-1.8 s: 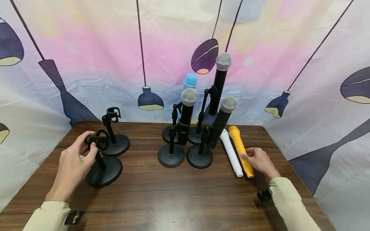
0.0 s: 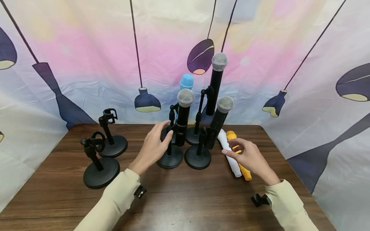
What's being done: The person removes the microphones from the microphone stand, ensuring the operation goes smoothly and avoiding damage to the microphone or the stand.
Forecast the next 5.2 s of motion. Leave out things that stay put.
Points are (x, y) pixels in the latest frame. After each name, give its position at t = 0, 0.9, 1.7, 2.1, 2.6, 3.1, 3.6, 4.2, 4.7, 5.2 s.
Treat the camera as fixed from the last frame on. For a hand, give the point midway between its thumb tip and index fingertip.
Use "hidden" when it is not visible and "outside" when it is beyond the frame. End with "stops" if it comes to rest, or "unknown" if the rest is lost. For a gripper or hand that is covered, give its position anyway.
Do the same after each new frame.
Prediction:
black microphone with silver grille: (183, 117) (181, 120) (180, 132) (180, 135) (179, 135) (179, 134) (180, 135) (179, 134) (179, 132) (179, 131)
black mic stand with double clip: (170, 150) (169, 152) (166, 165) (165, 168) stops
left hand: (167, 126) (169, 131) (166, 145) (165, 149) stops
right hand: (222, 148) (196, 145) (172, 135) (171, 137) (171, 135) (172, 134) (172, 140) (171, 136) stops

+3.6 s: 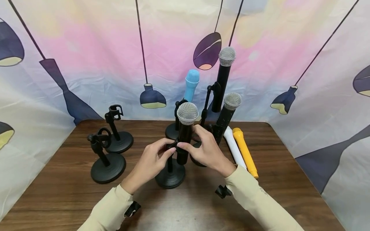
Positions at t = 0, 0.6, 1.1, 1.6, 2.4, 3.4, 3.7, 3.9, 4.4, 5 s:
black microphone with silver grille: (185, 132) (184, 132) (185, 129) (184, 129) (185, 125) (187, 122) (187, 122) (187, 122) (189, 121) (188, 118)
right hand: (177, 138) (176, 134) (176, 133) (176, 135) (177, 128) (179, 129) (178, 132) (178, 132) (179, 131) (180, 128)

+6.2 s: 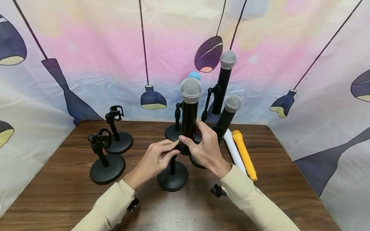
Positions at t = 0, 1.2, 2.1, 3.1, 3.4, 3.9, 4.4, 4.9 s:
black microphone with silver grille: (189, 116) (192, 105) (208, 87) (257, 113) (261, 122) (260, 135) (259, 146) (255, 153)
black mic stand with double clip: (173, 167) (172, 168) (172, 168) (162, 158) (156, 152) (152, 145) (152, 139) (151, 134)
left hand: (175, 147) (175, 147) (175, 147) (157, 136) (150, 129) (147, 124) (145, 118) (143, 112)
right hand: (179, 129) (182, 126) (195, 109) (244, 129) (251, 136) (255, 145) (256, 154) (254, 159)

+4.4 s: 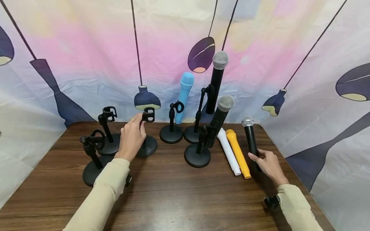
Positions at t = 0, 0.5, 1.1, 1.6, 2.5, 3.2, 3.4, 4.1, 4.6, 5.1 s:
black microphone with silver grille: (252, 144) (248, 151) (248, 154) stops
black mic stand with double clip: (146, 139) (146, 135) (145, 135) (141, 132) stops
light blue microphone: (183, 97) (183, 97) (183, 97) (183, 97) (183, 97) (183, 97) (183, 98) (183, 98) (183, 103) (182, 111)
black mic stand with ring clip: (172, 125) (172, 125) (172, 125) (172, 125) (172, 125) (172, 125) (171, 126) (171, 127) (170, 133) (168, 143)
left hand: (139, 118) (137, 113) (135, 115) (152, 154) (155, 168) (157, 167) (158, 167) (159, 166) (154, 149) (159, 133)
right hand: (249, 152) (247, 157) (247, 156) (237, 149) (169, 133) (179, 103) (178, 101) (174, 102) (172, 109) (171, 119)

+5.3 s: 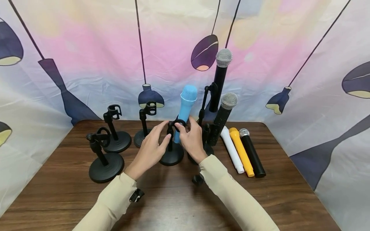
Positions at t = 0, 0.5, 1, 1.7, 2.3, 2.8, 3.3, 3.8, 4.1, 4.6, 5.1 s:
light blue microphone: (184, 114) (182, 121) (182, 125) (184, 124) (185, 121) (186, 115) (188, 111) (203, 99) (211, 99) (228, 107) (240, 119)
black mic stand with ring clip: (171, 146) (168, 156) (167, 160) (168, 163) (168, 164) (168, 164) (167, 164) (168, 163) (167, 163) (159, 161) (150, 159)
left hand: (165, 128) (168, 132) (167, 138) (168, 141) (169, 141) (169, 141) (169, 141) (168, 141) (167, 140) (155, 137) (144, 134)
right hand: (173, 121) (171, 128) (174, 130) (175, 127) (176, 124) (176, 124) (177, 124) (187, 113) (196, 114) (214, 122) (226, 132)

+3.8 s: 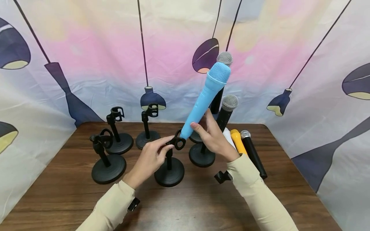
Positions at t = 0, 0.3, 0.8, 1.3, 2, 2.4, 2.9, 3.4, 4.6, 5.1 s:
light blue microphone: (204, 101) (211, 100) (229, 109) (240, 120) (235, 138) (232, 142) (229, 149) (227, 156) stops
black mic stand with ring clip: (169, 164) (169, 164) (161, 162) (152, 160) (147, 157) (145, 155) (142, 154) stops
dark gray microphone with silver grille: (223, 119) (223, 119) (223, 119) (223, 119) (223, 119) (223, 119) (223, 119) (223, 119) (220, 121) (215, 125)
left hand: (169, 142) (168, 141) (157, 138) (146, 136) (138, 132) (135, 130) (153, 126) (196, 123) (207, 127) (202, 130)
right hand: (188, 114) (197, 116) (214, 124) (227, 133) (227, 145) (226, 149) (225, 153) (222, 158) (223, 157) (218, 133)

